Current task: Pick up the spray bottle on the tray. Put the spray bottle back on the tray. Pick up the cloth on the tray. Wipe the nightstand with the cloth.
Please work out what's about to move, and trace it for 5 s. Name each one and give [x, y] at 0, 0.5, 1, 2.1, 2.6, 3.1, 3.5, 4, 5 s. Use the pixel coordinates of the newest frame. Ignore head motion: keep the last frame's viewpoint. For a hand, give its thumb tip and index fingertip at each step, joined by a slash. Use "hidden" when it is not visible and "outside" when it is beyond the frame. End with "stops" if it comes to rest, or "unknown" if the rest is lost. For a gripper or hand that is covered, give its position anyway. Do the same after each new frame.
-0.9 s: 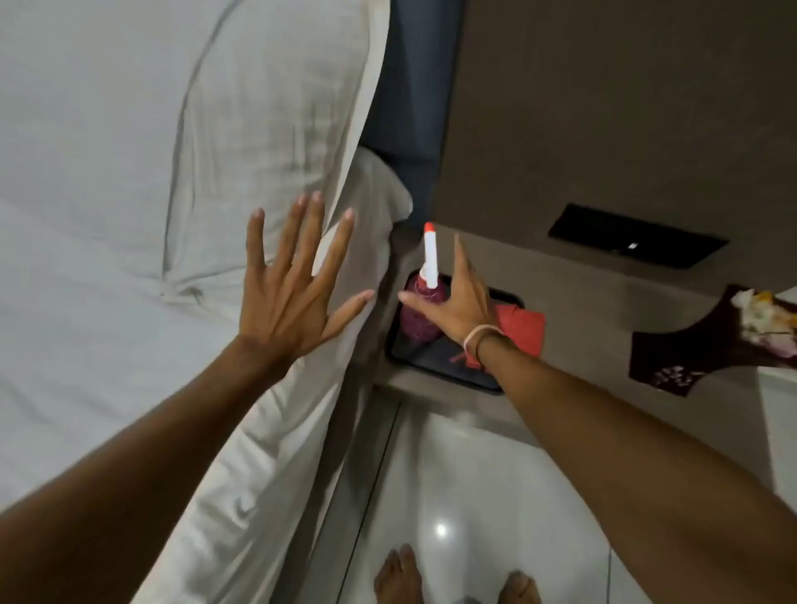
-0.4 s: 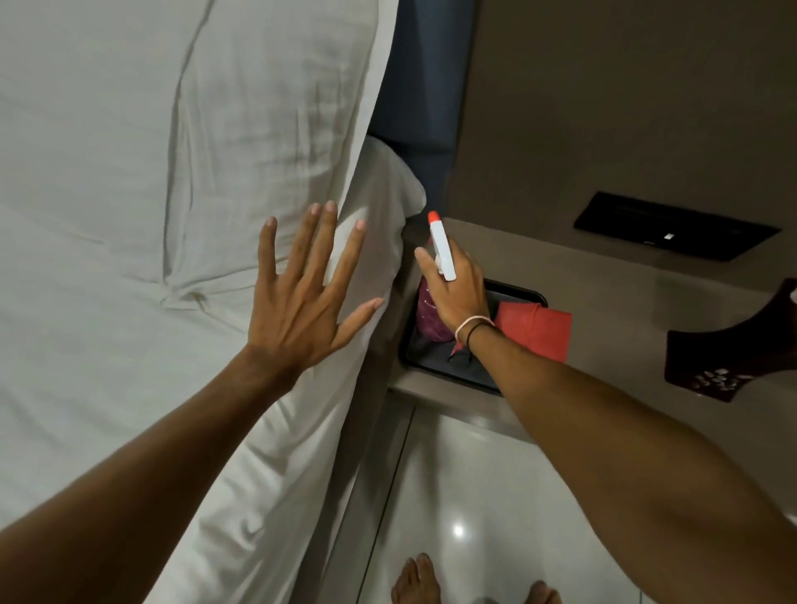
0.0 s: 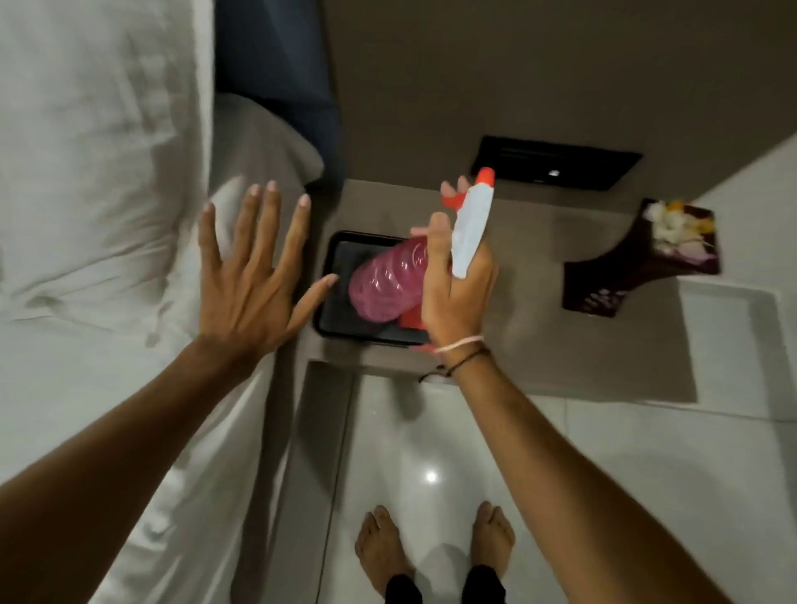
pink spray bottle: [408, 268] [589, 455] [563, 440] [356, 254] stops
folded red cloth: [415, 319] [415, 319] [415, 319] [415, 319] [453, 286] [539, 320] [694, 394] [727, 419] [709, 380]
left hand: [327, 270]/[294, 196] [531, 361]/[523, 290] [473, 348]/[458, 277] [308, 320]/[273, 281] [412, 300]/[407, 281] [483, 326]/[471, 310] [621, 297]/[595, 268] [751, 293]/[781, 219] [713, 294]/[744, 231]
right hand: [435, 213]/[457, 189] [644, 393]/[623, 401] [603, 367]/[584, 373] [374, 280]/[402, 227] [448, 286]/[458, 293] [489, 308]/[478, 311] [605, 383]/[587, 368] [637, 405]/[614, 398] [634, 376]/[611, 374]

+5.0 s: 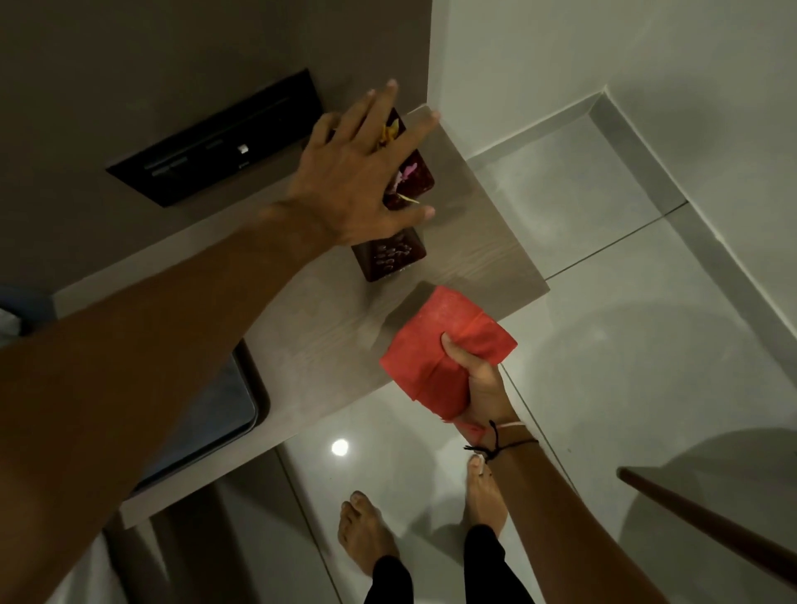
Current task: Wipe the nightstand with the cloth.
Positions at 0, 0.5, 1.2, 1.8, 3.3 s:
folded red cloth: [443, 352] [440, 343] [372, 296] [400, 269] [221, 383]
dark red vase with flowers: [389, 205] [369, 232] [367, 221] [367, 228] [354, 259]
left hand: [435, 211]/[429, 108] [398, 203]/[407, 126] [399, 191]/[404, 111] [398, 195]/[404, 113] [210, 400]/[203, 395]
right hand: [437, 334]/[437, 327] [435, 331]/[450, 316] [345, 337]/[371, 266] [379, 299]/[427, 246] [225, 369]/[239, 353]

